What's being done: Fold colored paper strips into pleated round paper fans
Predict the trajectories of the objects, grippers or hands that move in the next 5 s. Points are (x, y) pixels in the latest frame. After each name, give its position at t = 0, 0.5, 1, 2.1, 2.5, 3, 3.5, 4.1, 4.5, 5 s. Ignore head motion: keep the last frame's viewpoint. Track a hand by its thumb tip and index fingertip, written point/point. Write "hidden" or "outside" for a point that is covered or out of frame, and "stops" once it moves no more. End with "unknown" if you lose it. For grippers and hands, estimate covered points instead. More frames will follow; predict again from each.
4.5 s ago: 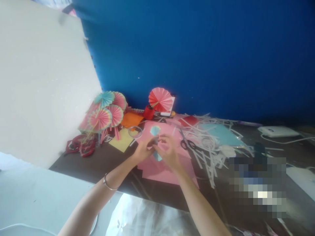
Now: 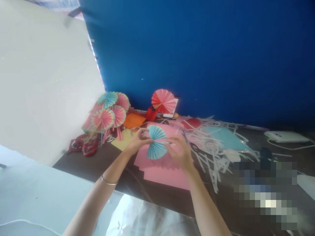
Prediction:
left hand: (152, 141)/(148, 132) (155, 143)/(152, 132) (154, 141)/(153, 132) (158, 146)/(159, 140) (158, 146)/(158, 141) (158, 147)/(158, 141) (159, 146)/(158, 141) (155, 142)/(154, 138) stops
right hand: (166, 143)/(165, 142) (161, 148)/(159, 144) (160, 147)/(160, 143) (161, 145)/(159, 146) (161, 145)/(159, 147) (161, 146)/(159, 148) (161, 146)/(160, 147) (162, 145)/(161, 141) (163, 144)/(161, 144) (163, 144)/(161, 145)

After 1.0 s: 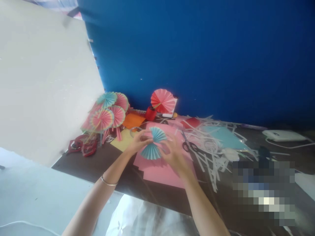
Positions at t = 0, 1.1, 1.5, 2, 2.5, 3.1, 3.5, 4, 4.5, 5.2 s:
left hand: (153, 140)/(152, 132) (157, 145)/(158, 140) (157, 145)/(157, 140) (158, 147)/(157, 141) (158, 146)/(157, 141) (154, 141)/(153, 138) (154, 142)/(153, 139) (155, 142)/(152, 140) (153, 140)/(150, 139) (157, 143)/(158, 140)

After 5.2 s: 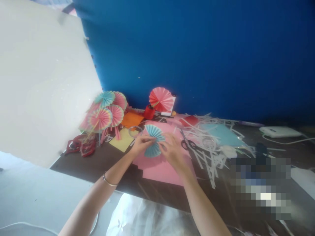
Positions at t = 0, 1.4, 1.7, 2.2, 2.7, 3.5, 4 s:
left hand: (156, 142)/(156, 138) (155, 143)/(156, 144) (154, 144)/(157, 144) (154, 141)/(156, 143) (155, 139)/(152, 136) (155, 140)/(151, 136) (154, 138)/(149, 134)

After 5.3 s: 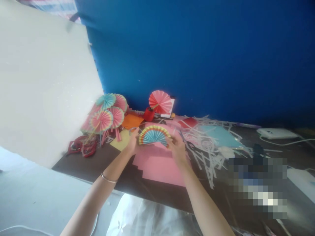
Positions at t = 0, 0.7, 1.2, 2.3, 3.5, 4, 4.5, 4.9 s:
blue pleated paper fan with yellow and red rim: (155, 136) (158, 133) (156, 141) (151, 133) (155, 133) (151, 134) (152, 140) (151, 144)
left hand: (142, 129)/(147, 132) (152, 138)/(151, 135) (152, 142)/(151, 136) (146, 134)/(145, 132) (150, 135)/(149, 134) (148, 135)/(146, 133) (149, 138)/(147, 137) (148, 142)/(148, 136)
right hand: (166, 137)/(166, 136) (162, 140)/(165, 134) (160, 143)/(164, 134) (163, 142)/(160, 142) (154, 144)/(151, 144) (162, 142)/(158, 143) (164, 143)/(160, 143) (164, 147)/(156, 142)

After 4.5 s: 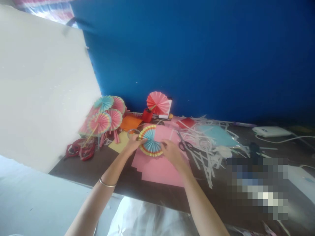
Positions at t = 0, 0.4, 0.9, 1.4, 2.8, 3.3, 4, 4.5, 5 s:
blue pleated paper fan with yellow and red rim: (150, 141) (149, 145) (147, 146) (148, 155) (154, 137) (151, 136) (107, 122) (109, 123) (120, 128)
orange paper sheet: (130, 123) (130, 123) (130, 123) (130, 123) (130, 123) (130, 123) (130, 123) (131, 121) (145, 125)
left hand: (147, 139)/(145, 139) (147, 144)/(146, 137) (144, 139)/(144, 130) (145, 147)/(148, 136) (143, 135)/(146, 133) unknown
right hand: (162, 144)/(158, 144) (163, 148)/(154, 143) (158, 150)/(150, 146) (159, 149)/(152, 148) (163, 142)/(161, 143) (159, 143)/(158, 143) (138, 130)/(136, 128) (138, 121)/(138, 116) (153, 122)/(156, 118)

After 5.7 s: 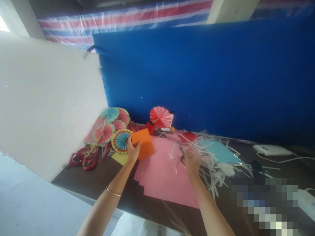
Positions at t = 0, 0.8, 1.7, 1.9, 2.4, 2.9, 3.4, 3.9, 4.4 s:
orange paper sheet: (143, 144) (157, 154) (161, 152) (162, 148) (163, 149) (165, 152) stops
left hand: (141, 141)/(134, 134) (154, 162)/(159, 160) (152, 151)/(151, 152) (153, 151)/(151, 153) (152, 149)/(148, 145) (151, 147)/(151, 149) stops

